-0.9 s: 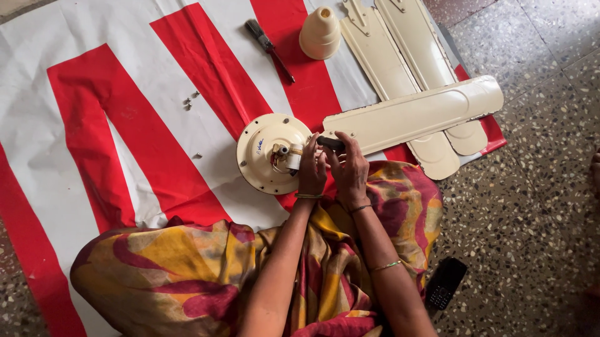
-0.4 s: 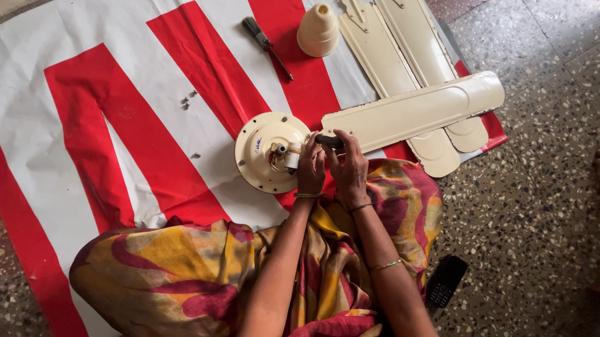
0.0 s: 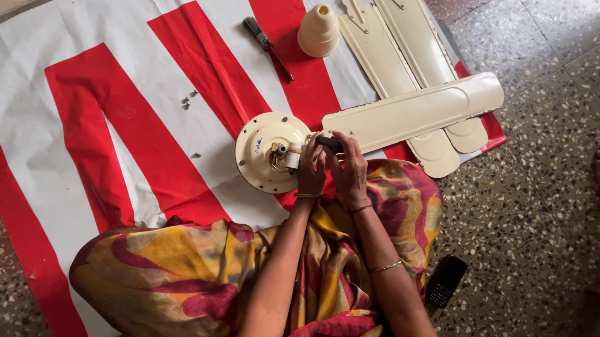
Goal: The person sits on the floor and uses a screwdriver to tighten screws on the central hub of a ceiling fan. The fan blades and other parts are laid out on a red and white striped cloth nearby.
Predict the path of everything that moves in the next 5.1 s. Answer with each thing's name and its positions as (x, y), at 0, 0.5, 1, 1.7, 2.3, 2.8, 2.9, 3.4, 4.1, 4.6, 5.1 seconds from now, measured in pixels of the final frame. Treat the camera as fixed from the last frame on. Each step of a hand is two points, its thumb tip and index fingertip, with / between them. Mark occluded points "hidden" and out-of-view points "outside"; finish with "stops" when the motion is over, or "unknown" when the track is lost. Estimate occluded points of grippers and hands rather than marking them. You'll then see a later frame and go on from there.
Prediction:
black-handled screwdriver: (328, 142) (328, 144) (326, 144) (331, 145) (336, 147) (333, 146) (333, 147) (332, 146) (331, 155) (333, 152) (328, 155)
left hand: (322, 152)/(317, 133) (322, 152)/(317, 132) (322, 151)/(317, 132) (326, 156)/(315, 134) (311, 166)/(314, 162) (311, 169)/(316, 163) (311, 169)/(316, 163) (267, 154)/(266, 145) (241, 146)/(240, 142) (324, 176)/(314, 152) (324, 161)/(322, 151)
right hand: (328, 150)/(334, 131) (327, 152)/(335, 133) (329, 152)/(332, 134) (334, 151)/(342, 137) (336, 150)/(345, 135) (332, 149)/(341, 134) (332, 149)/(340, 134) (331, 149)/(341, 130) (322, 156)/(340, 136) (323, 156)/(343, 133) (322, 163)/(339, 139)

